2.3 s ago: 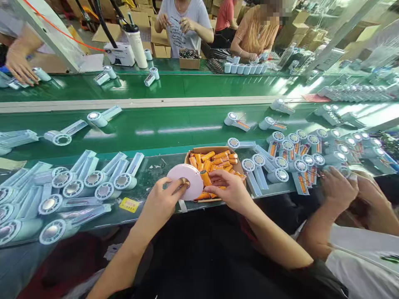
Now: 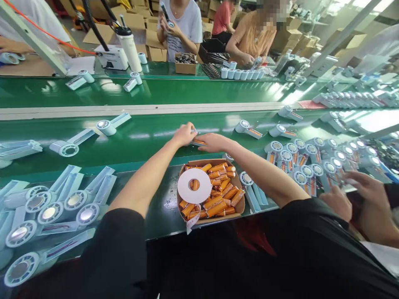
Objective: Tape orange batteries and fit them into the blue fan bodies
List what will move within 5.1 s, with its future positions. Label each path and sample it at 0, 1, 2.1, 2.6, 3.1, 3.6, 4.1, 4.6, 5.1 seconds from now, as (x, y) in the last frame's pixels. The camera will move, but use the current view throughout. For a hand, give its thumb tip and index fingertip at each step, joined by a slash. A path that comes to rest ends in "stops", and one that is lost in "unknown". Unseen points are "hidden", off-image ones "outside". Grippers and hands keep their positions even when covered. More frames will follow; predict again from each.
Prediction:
white tape roll: (195, 185) (161, 185) (188, 192) (210, 186) (210, 186) (210, 186) (210, 186) (206, 180) (141, 192)
light blue fan body: (195, 135) (228, 142) stops
light blue fan body: (95, 203) (95, 203) (95, 203) (84, 199) (133, 170) (186, 140) (188, 141) (203, 152) (203, 152)
orange battery: hidden hidden (268, 186) (285, 215) (305, 199) (198, 134) (203, 142) (211, 156) (211, 156)
left hand: (197, 135)/(195, 133) (158, 204)/(163, 193) (207, 208)/(202, 192) (109, 204)/(105, 196) (138, 177)/(138, 174) (190, 139)/(187, 139) (195, 135)/(192, 134) (194, 196)/(206, 187) (148, 203)/(145, 190)

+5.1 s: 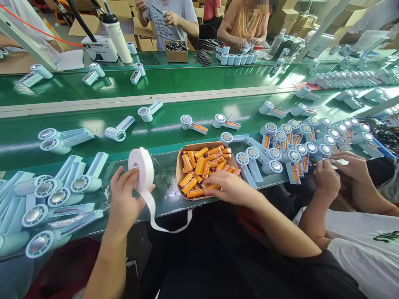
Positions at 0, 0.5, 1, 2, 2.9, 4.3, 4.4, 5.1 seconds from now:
white tape roll: (141, 170) (168, 174) (171, 173) (167, 176) (180, 178) (204, 162) stops
light blue fan body: (149, 110) (149, 110) (149, 110) (149, 110) (149, 110) (182, 102) (183, 103) (198, 121)
orange battery: hidden (218, 166) (199, 170) (201, 165) (202, 201) (252, 131) (262, 123) (205, 115)
left hand: (150, 183)/(145, 169) (159, 191)/(170, 175) (165, 188)/(172, 175) (160, 192)/(168, 179) (175, 190)/(185, 179) (191, 111)/(187, 107) (189, 112)/(186, 108) (199, 120)/(197, 122)
right hand: (203, 199)/(202, 193) (214, 163)/(208, 158) (195, 183)/(194, 175) (200, 169)/(193, 160) (202, 212)/(194, 195) (246, 142)/(258, 135) (255, 141)/(269, 139) (205, 123)/(201, 118)

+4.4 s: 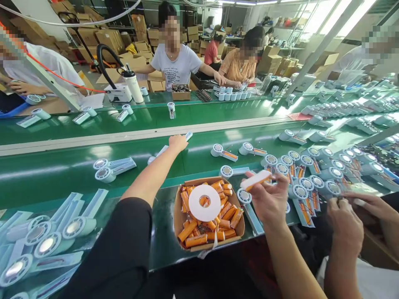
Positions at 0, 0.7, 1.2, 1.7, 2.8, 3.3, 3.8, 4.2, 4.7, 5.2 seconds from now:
white tape roll: (204, 202) (204, 202) (204, 202) (204, 202) (125, 208) (142, 221) (169, 226) (169, 219) (207, 219) (207, 219)
light blue fan body: (185, 138) (197, 153) (198, 150) (205, 155) (206, 166) stops
light blue fan body: (157, 155) (157, 155) (157, 155) (157, 155) (157, 155) (157, 155) (157, 155) (157, 155) (157, 155) (184, 150)
orange battery: (257, 181) (205, 150) (207, 153) (209, 156) (212, 171) stops
orange battery: hidden hidden hidden hidden hidden (190, 221) (197, 216) (198, 208) (256, 176) (268, 179)
left hand: (190, 146)/(187, 141) (200, 152)/(199, 153) (204, 149)/(201, 146) (207, 149)/(204, 146) (144, 221)/(137, 209) (154, 233)/(150, 224) (158, 240)/(176, 227) (170, 234)/(181, 220) (206, 184)/(207, 176) (190, 162)/(192, 154)
right hand: (255, 185)/(270, 181) (206, 155)/(202, 150) (200, 158)/(200, 156) (206, 156)/(205, 154) (191, 288)/(197, 284) (186, 225)/(186, 219) (194, 221)/(197, 221) (192, 211)/(197, 211) (259, 172)/(265, 163) (268, 182)/(274, 173)

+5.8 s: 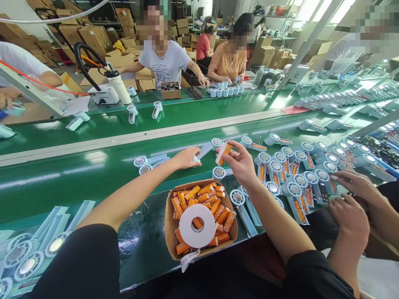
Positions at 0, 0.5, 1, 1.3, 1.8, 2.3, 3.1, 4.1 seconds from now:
white tape roll: (198, 225) (198, 225) (198, 225) (198, 225) (198, 225) (183, 219) (148, 220) (169, 234)
light blue fan body: (199, 154) (195, 156) (199, 156) (199, 157) (197, 167) stops
orange battery: (224, 154) (215, 144) (207, 153) (204, 158) (203, 162) stops
left hand: (197, 164)/(199, 156) (185, 162)/(197, 158) (204, 154)/(202, 151) (206, 153)/(203, 150) (208, 207)/(209, 199) (180, 240)/(187, 222) (148, 239)/(149, 226) (158, 251)/(174, 238)
right hand: (222, 156)/(224, 145) (215, 148)/(217, 137) (209, 154)/(206, 151) (205, 161)/(204, 158) (245, 187)/(241, 185) (213, 226)/(209, 211) (181, 199)/(183, 193) (198, 246)/(195, 213)

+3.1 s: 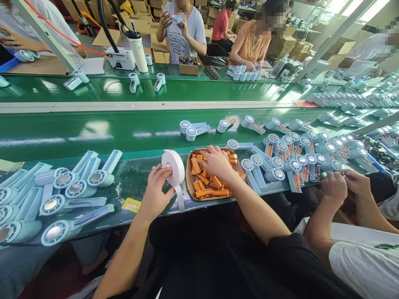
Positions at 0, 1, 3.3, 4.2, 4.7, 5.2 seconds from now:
white tape roll: (173, 168) (191, 180) (214, 165) (214, 165) (213, 164) (215, 159)
light blue fan body: (196, 132) (196, 132) (181, 138) (185, 139) (209, 130) (209, 130)
orange battery: hidden (224, 184) (195, 127) (194, 139) (197, 136) (197, 136)
left hand: (171, 184)/(173, 174) (180, 192)/(194, 184) (184, 142)/(183, 137) (186, 132)/(186, 134) (204, 175)/(212, 167) (204, 173)/(213, 163)
right hand: (198, 160)/(198, 156) (220, 182)/(216, 163) (191, 126)/(192, 117) (179, 140)/(187, 142) (252, 162)/(249, 166) (230, 166)/(229, 169)

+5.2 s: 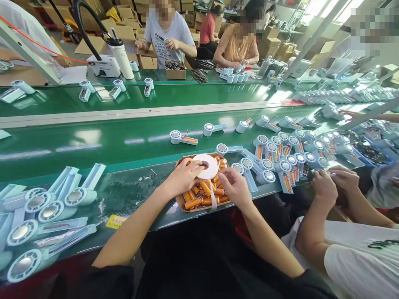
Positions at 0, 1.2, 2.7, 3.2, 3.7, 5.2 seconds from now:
white tape roll: (204, 166) (169, 183) (210, 174) (212, 182) (212, 182) (199, 184)
light blue fan body: (213, 129) (213, 129) (213, 129) (239, 131) (163, 145) (176, 139)
orange battery: hidden (204, 159) (273, 142) (238, 140) (208, 137) (184, 144)
left hand: (194, 181)/(203, 170) (160, 198)/(172, 187) (204, 188)/(211, 178) (236, 135)/(234, 132) (181, 133)/(178, 123) (188, 190)/(200, 187)
right hand: (218, 175)/(218, 177) (205, 157)/(199, 152) (267, 147)/(273, 142) unknown

